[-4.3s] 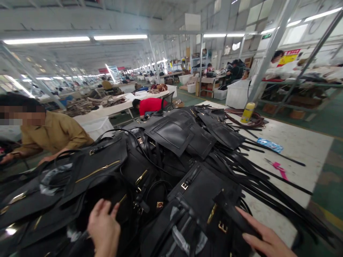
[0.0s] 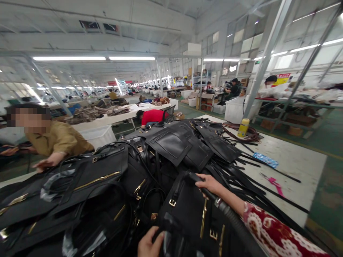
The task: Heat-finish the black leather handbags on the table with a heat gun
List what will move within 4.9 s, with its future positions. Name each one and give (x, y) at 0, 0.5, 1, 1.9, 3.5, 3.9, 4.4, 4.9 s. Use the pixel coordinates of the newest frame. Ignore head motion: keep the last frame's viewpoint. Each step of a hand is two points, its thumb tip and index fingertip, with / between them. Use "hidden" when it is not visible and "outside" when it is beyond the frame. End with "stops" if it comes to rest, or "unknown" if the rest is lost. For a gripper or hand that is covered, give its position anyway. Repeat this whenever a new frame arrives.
black heat gun with hose: (206, 191) (251, 221) outside outside (224, 231) (211, 254) (195, 249) (209, 247)
black leather handbag with gold zipper: (192, 221) (178, 226) (187, 247) (190, 253) outside outside outside outside
left hand: (161, 228)/(161, 231) (173, 242)/(183, 229) outside outside outside (173, 246)/(172, 235) (170, 246)/(167, 236) (172, 255)/(179, 245)
right hand: (197, 184)/(194, 174) (243, 218)/(238, 197) outside outside (217, 232)/(206, 205) outside/(195, 236) outside/(178, 229) outside/(192, 220)

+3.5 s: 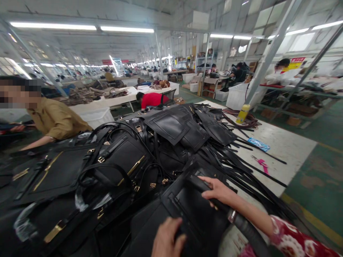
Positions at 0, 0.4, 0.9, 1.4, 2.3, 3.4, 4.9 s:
black heat gun with hose: (210, 195) (197, 210) (184, 207) (195, 205) (197, 202) (199, 204) (235, 209)
black leather handbag with gold zipper: (180, 218) (181, 219) (180, 220) (182, 221) (183, 222) (180, 220) (184, 195)
left hand: (177, 231)/(179, 225) (167, 206)/(166, 199) (164, 205)/(162, 200) (165, 212)/(171, 205) (166, 215)/(171, 210) (172, 197)/(171, 194) (152, 197)/(153, 186)
right hand: (204, 195)/(197, 177) (197, 219)/(185, 198) (180, 213)/(171, 193) (192, 211)/(184, 187) (191, 205)/(185, 183) (194, 206)/(186, 186) (234, 215)/(223, 191)

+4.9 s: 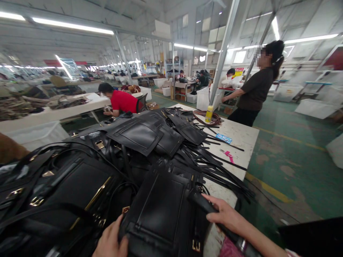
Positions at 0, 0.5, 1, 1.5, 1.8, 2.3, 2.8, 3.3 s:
black heat gun with hose: (212, 213) (205, 202) (213, 202) (209, 203) (211, 196) (193, 192) (185, 177) (182, 186)
black leather handbag with gold zipper: (163, 214) (159, 217) (160, 218) (162, 217) (168, 214) (177, 212) (175, 209) (170, 206)
left hand: (124, 232)/(124, 216) (190, 223)/(187, 204) (192, 225)/(189, 203) (194, 227)/(192, 206) (162, 184)/(157, 175) (168, 183)/(171, 178) (163, 187)/(166, 181) (164, 195)/(168, 180)
right hand: (211, 220)/(200, 197) (198, 201)/(192, 186) (208, 202)/(198, 186) (203, 200)/(198, 186) (204, 194)/(201, 178) (189, 195)/(183, 182) (178, 174)/(177, 163) (175, 185)/(171, 173)

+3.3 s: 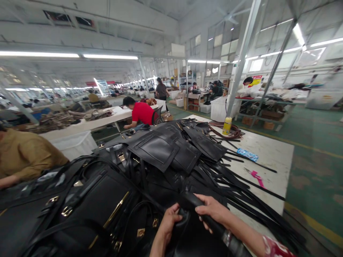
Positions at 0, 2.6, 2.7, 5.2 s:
black heat gun with hose: (205, 213) hidden (239, 243) (238, 242)
black leather handbag with gold zipper: (190, 236) outside outside hidden
left hand: (184, 221)/(186, 201) outside outside unknown

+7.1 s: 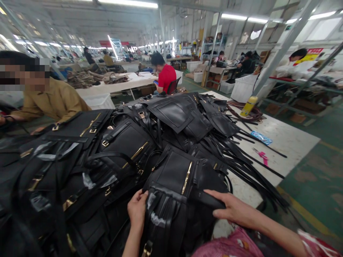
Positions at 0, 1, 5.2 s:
black heat gun with hose: (214, 203) (210, 217) hidden
pink thread snips: (263, 156) (263, 156) (256, 148)
right hand: (217, 213)/(204, 191) (219, 230)/(206, 202) (254, 146)/(255, 145)

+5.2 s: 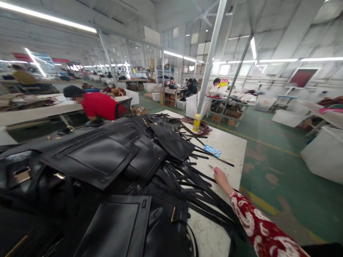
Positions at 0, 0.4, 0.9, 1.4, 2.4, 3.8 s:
pink thread snips: (214, 170) (202, 204) outside outside outside outside

